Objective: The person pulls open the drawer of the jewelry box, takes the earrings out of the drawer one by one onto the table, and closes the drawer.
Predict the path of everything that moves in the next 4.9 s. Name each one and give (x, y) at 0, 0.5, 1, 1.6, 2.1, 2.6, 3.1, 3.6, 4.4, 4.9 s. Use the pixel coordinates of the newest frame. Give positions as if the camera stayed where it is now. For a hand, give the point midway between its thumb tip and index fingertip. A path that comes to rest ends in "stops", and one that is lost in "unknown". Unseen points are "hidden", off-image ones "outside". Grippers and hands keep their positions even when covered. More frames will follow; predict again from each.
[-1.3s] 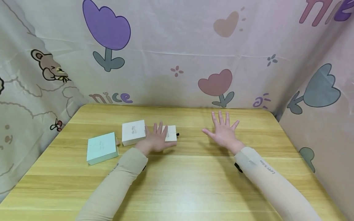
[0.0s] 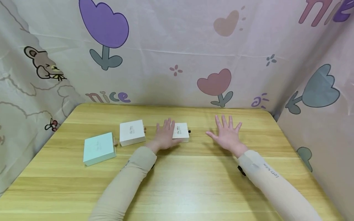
right hand: (208, 124) (206, 125) (194, 134) (189, 134) (192, 135) (194, 135) (197, 136) (201, 136) (203, 133) (195, 134)

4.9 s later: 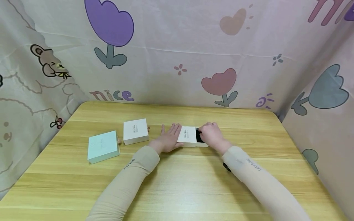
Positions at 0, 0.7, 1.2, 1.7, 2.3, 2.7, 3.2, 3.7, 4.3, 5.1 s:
small pearl earring: (202, 129) (206, 127) (220, 125) stops
small pearl earring: (201, 139) (201, 139) (201, 139) (201, 139) (201, 139) (201, 139) hidden hidden hidden (219, 118)
right hand: (198, 134) (204, 127) (217, 124) (218, 127) (221, 118) (206, 127) (198, 141) (198, 143) (198, 140) (218, 118)

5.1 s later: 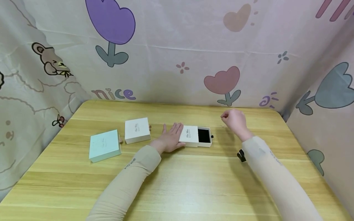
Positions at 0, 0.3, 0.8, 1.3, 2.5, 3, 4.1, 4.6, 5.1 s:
small white jewelry box with black pull tab: hidden hidden hidden hidden (192, 138) (191, 139) (191, 138) (194, 134) (197, 122)
small pearl earring: (222, 117) (225, 123) (225, 127) (226, 126) (227, 127) (227, 127) (227, 127) (227, 127) hidden
right hand: (220, 118) (224, 122) (225, 126) (226, 126) (207, 139) (203, 139) (192, 141) (196, 136) (199, 125)

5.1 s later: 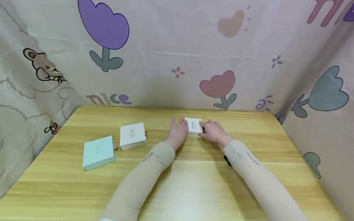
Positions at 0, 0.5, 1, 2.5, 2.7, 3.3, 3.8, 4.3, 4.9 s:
larger white jewelry box with peach drawer: (133, 136) (133, 136) (133, 136) (164, 138) (167, 139) (181, 143) (186, 144) (191, 146) (191, 146)
left hand: (184, 128) (184, 125) (147, 130) (154, 139) (157, 139) (171, 144) unknown
right hand: (196, 129) (196, 125) (199, 124) (213, 125) (212, 127) (212, 128) (207, 134) (199, 142) (199, 147)

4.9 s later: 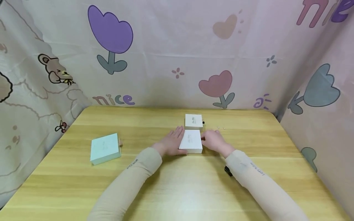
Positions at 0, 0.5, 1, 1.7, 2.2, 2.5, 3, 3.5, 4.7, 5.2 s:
right hand: (198, 143) (201, 143) (204, 143) (211, 143) (214, 144) (217, 143) (217, 143) (205, 142) (205, 139) (204, 136)

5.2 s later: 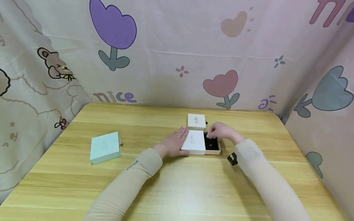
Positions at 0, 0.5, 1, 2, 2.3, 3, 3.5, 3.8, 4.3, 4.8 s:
small silver earring: (209, 137) (234, 127) (233, 130) (234, 130) (234, 130) (234, 130) (234, 130) (234, 130) hidden hidden
small silver earring: (210, 145) (210, 145) (210, 145) (212, 145) (211, 143) (230, 126) (241, 130) (241, 131) hidden hidden
right hand: (208, 137) (232, 126) (233, 131) (210, 147) (211, 147) (228, 128) (243, 134) (241, 133) (219, 135) (214, 142)

